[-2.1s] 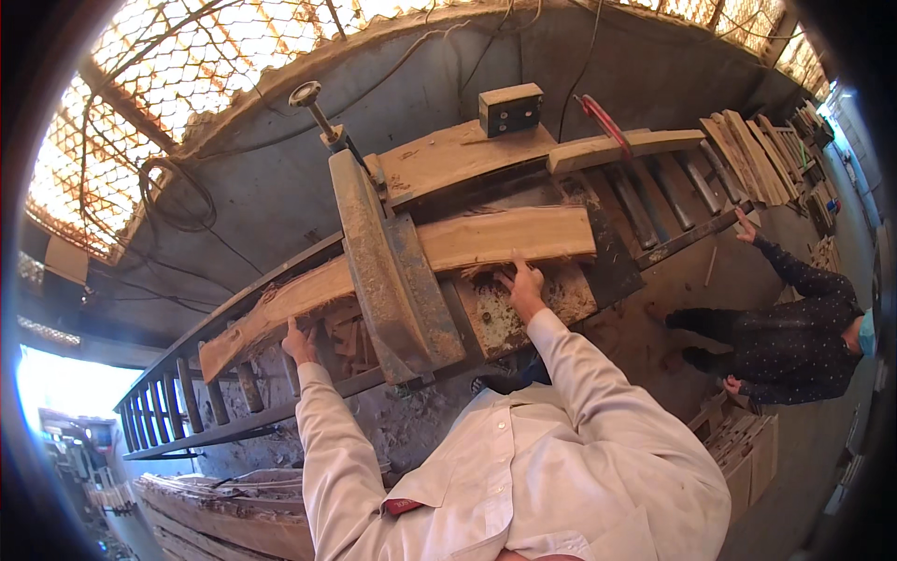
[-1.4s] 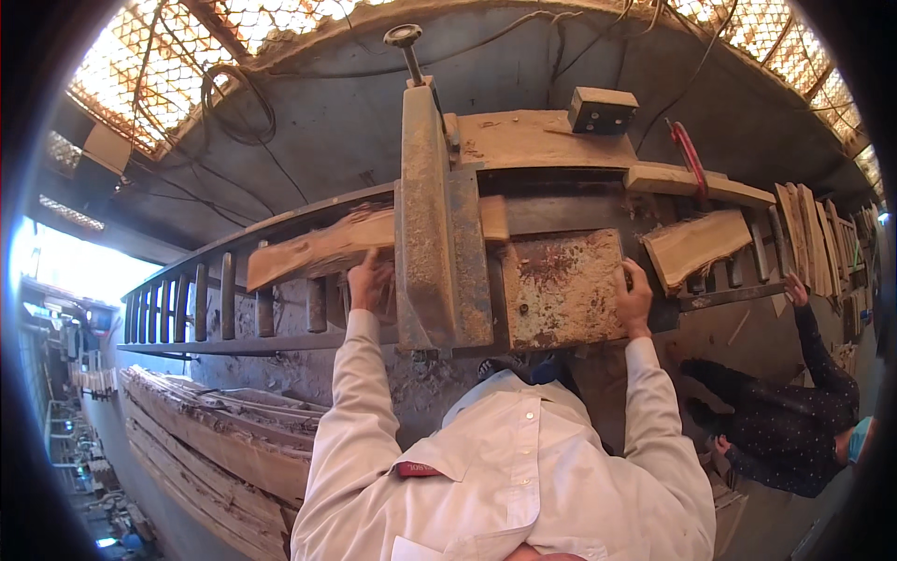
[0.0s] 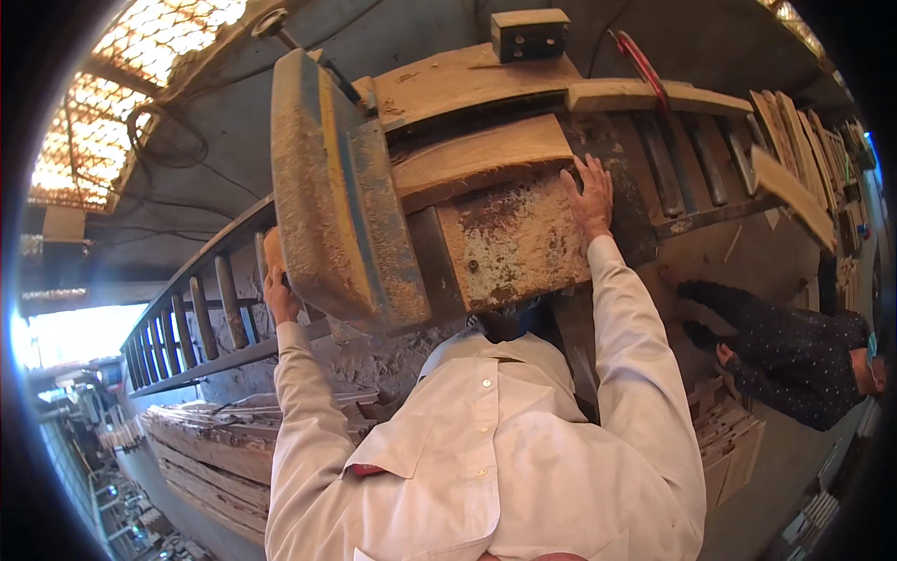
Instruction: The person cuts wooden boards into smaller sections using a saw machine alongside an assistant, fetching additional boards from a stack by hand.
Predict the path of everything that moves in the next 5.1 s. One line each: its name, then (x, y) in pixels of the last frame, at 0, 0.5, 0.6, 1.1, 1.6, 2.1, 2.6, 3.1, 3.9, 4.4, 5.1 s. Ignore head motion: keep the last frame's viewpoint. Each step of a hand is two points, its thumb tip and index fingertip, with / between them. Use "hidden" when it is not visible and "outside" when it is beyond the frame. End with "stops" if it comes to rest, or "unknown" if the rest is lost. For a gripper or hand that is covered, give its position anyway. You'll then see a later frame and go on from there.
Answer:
curved bark-edged wooden board: (421, 180) (404, 179) (415, 181) (321, 212) (321, 214) (313, 219) (323, 217) (319, 216) (315, 242) (303, 267) (315, 415)
short bark-edged wooden section: hidden hidden hidden hidden hidden hidden hidden hidden hidden (469, 157) (613, 159)
left hand: (277, 270)/(280, 265) (263, 270)/(267, 270) (261, 269)/(265, 268) (266, 273)/(269, 271) (264, 270)/(267, 270) (260, 270)/(265, 271) (262, 266)/(273, 270) (272, 259)/(282, 258) (304, 267)/(311, 262) (294, 293)/(301, 289) (314, 455)/(313, 443)

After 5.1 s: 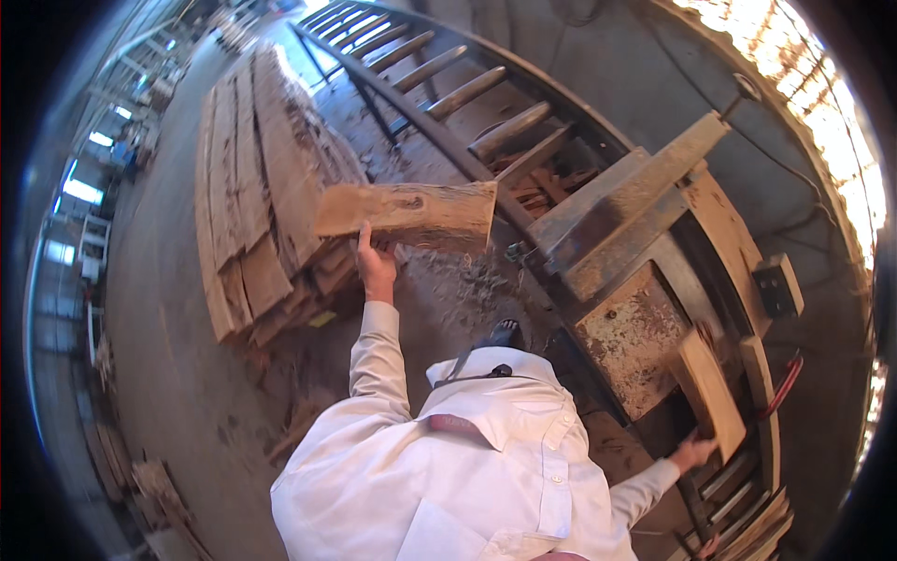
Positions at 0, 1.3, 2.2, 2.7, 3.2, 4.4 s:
curved bark-edged wooden board: (406, 215) (372, 422) hidden hidden hidden hidden
short bark-edged wooden section: (709, 393) hidden hidden hidden hidden (748, 543)
left hand: (364, 226)/(373, 221) (362, 408)/(364, 417) (393, 334)/(393, 335) (450, 336)/(441, 335) (476, 343)/(466, 340) (587, 466)/(581, 456)
right hand: (703, 427)/(716, 431) (656, 379)/(660, 381) (566, 411)/(561, 412) (644, 419)/(640, 418) (620, 471)/(615, 466) outside

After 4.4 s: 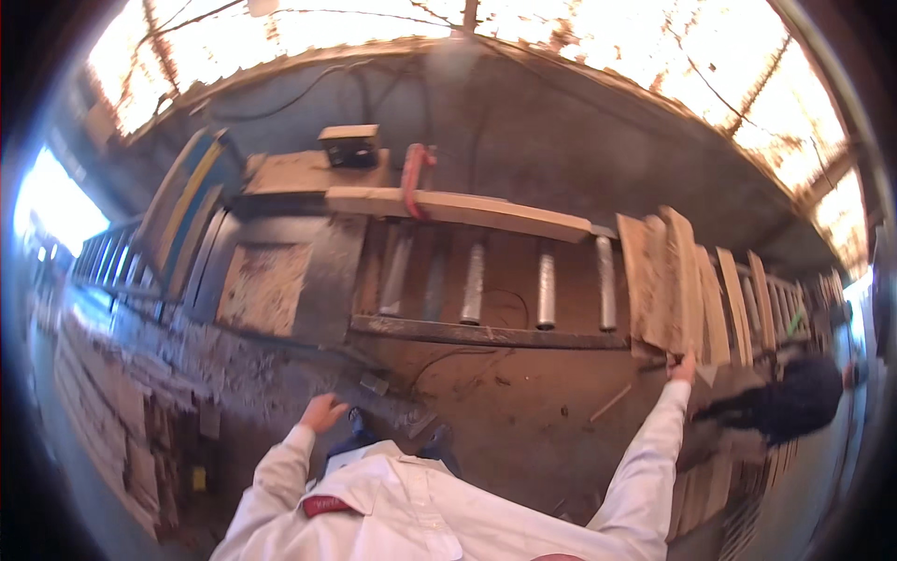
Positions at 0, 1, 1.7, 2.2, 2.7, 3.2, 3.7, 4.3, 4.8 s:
short bark-edged wooden section: (681, 285) (365, 235) (265, 229) (280, 233) (281, 249) (302, 250) (530, 329) (686, 282) (653, 285)
left hand: (350, 408)/(342, 406) (386, 319)/(375, 292) (285, 260)/(276, 244) (295, 270)/(284, 254) (293, 273)/(282, 259) (313, 281)/(302, 263) (481, 370)/(478, 348) (307, 461)/(311, 467) (308, 490)/(313, 495)
right hand: (691, 349)/(687, 344) (413, 369)/(400, 357) (401, 370)/(396, 371) (429, 374)/(422, 374) (412, 367)/(407, 368) (411, 366)/(408, 363) (540, 397)/(544, 391) (683, 311)/(697, 309) (569, 336)/(578, 332)

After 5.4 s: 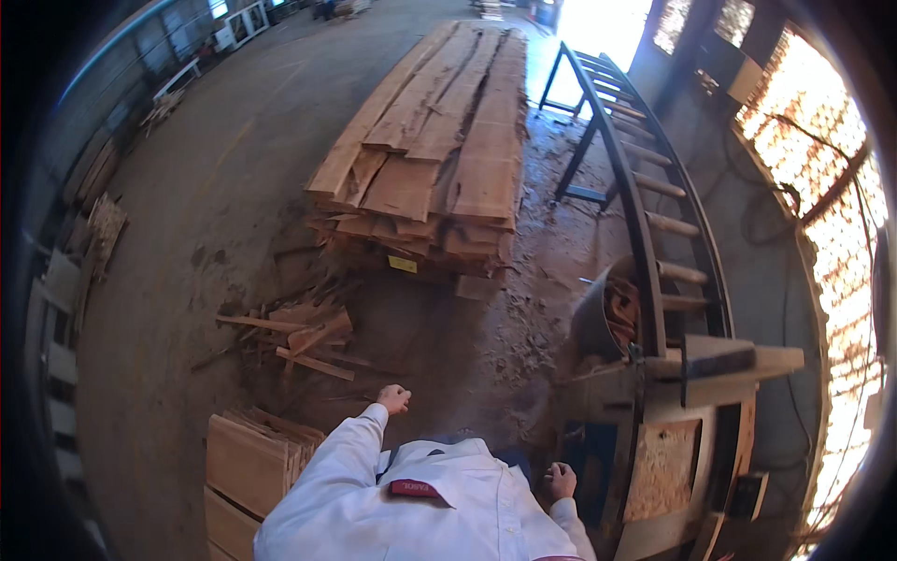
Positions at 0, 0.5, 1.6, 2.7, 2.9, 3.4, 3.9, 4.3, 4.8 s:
long bark-edged wooden board: (428, 87) (428, 87) (401, 93) (451, 114) (468, 156) (501, 252) (561, 327) (602, 325) (660, 337)
left hand: (408, 399)/(406, 404) (375, 412)/(376, 421) (374, 154)/(377, 167) (418, 236)/(422, 250) (424, 236)/(420, 248) (459, 230)/(468, 237) (474, 241)/(476, 252) (492, 247)/(493, 254) (571, 262)/(575, 259)
right hand: (552, 468)/(553, 468) (528, 364)/(531, 366) (494, 379)/(490, 387) (453, 239)/(455, 242) (493, 318)/(497, 321) outside/(512, 553) (555, 551)/(531, 552) (554, 549)/(532, 551) outside

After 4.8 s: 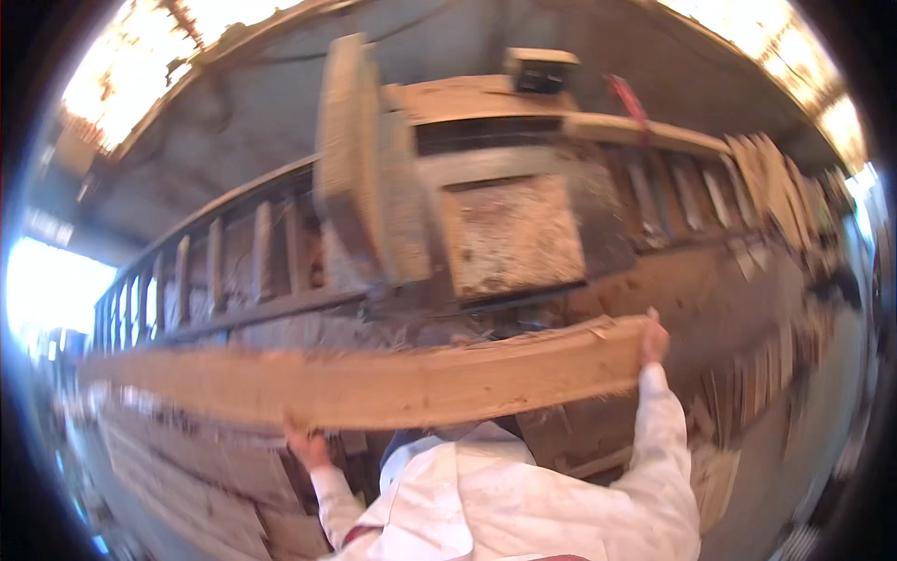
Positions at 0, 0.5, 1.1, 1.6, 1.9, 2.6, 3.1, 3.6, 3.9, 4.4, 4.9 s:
long bark-edged wooden board: (357, 388) (315, 310) (289, 251) (278, 211) (283, 206) (292, 201) (288, 181) (296, 212) (295, 205) (267, 229) (284, 211)
left hand: (302, 413)/(296, 399) (334, 341)/(338, 331) (278, 336)/(288, 342) (295, 354)/(306, 355) (273, 284)/(288, 286) (285, 254)/(295, 258) (338, 234)/(336, 237) (284, 245)/(288, 247) (289, 235)/(290, 237) (273, 250)/(284, 252) (263, 256)/(267, 253)
right hand: (653, 319)/(647, 330) (714, 310)/(713, 302) (594, 206)/(585, 217) (580, 222)/(600, 198) (579, 205)/(604, 190) (595, 193)/(606, 186) (603, 193)/(611, 188) (604, 192)/(611, 186) (601, 187)/(607, 184) (604, 182)/(611, 180) (591, 184)/(599, 177)

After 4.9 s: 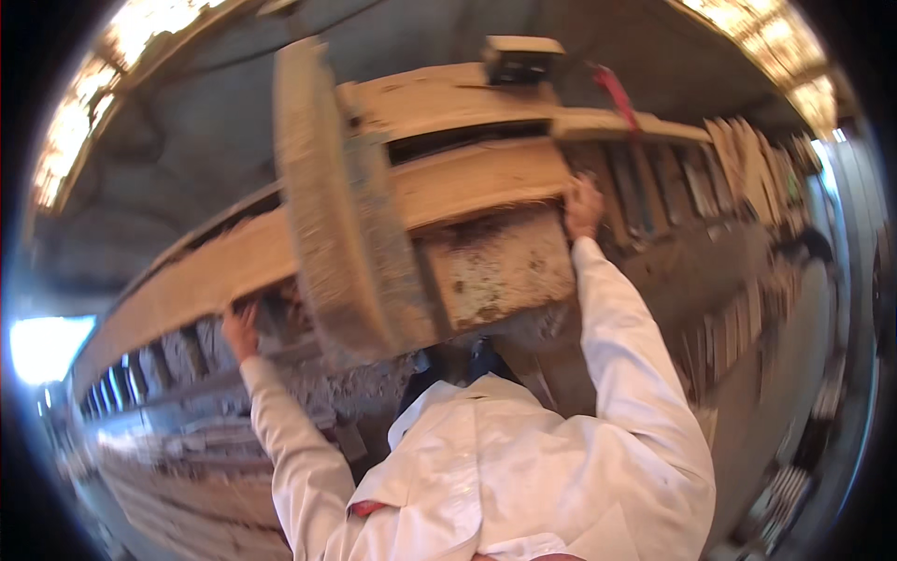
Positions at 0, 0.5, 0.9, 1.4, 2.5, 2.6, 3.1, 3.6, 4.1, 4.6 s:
long bark-edged wooden board: (245, 262) (240, 259) (255, 252) (262, 247) (263, 249) (259, 252) (265, 243) (234, 255) (225, 258) (242, 244)
short rectangular wooden section: hidden hidden hidden hidden hidden hidden hidden (673, 211) (704, 211) (704, 211)
left hand: (232, 305)/(234, 298) (227, 288)/(237, 285) (232, 287)/(240, 293) (233, 284)/(240, 289) (236, 283)/(247, 290) (233, 287)/(246, 294) (231, 282)/(241, 288) (259, 278)/(270, 279) (232, 283)/(246, 283) (278, 257)/(285, 253)
right hand: (567, 188)/(575, 179) (575, 188)/(587, 181) (576, 192)/(589, 182) (576, 189)/(591, 181) (552, 213)/(543, 215) (510, 208)/(494, 215) (524, 244)/(519, 238) (663, 223)/(662, 220) (559, 222)/(584, 207) (550, 206)/(585, 191)

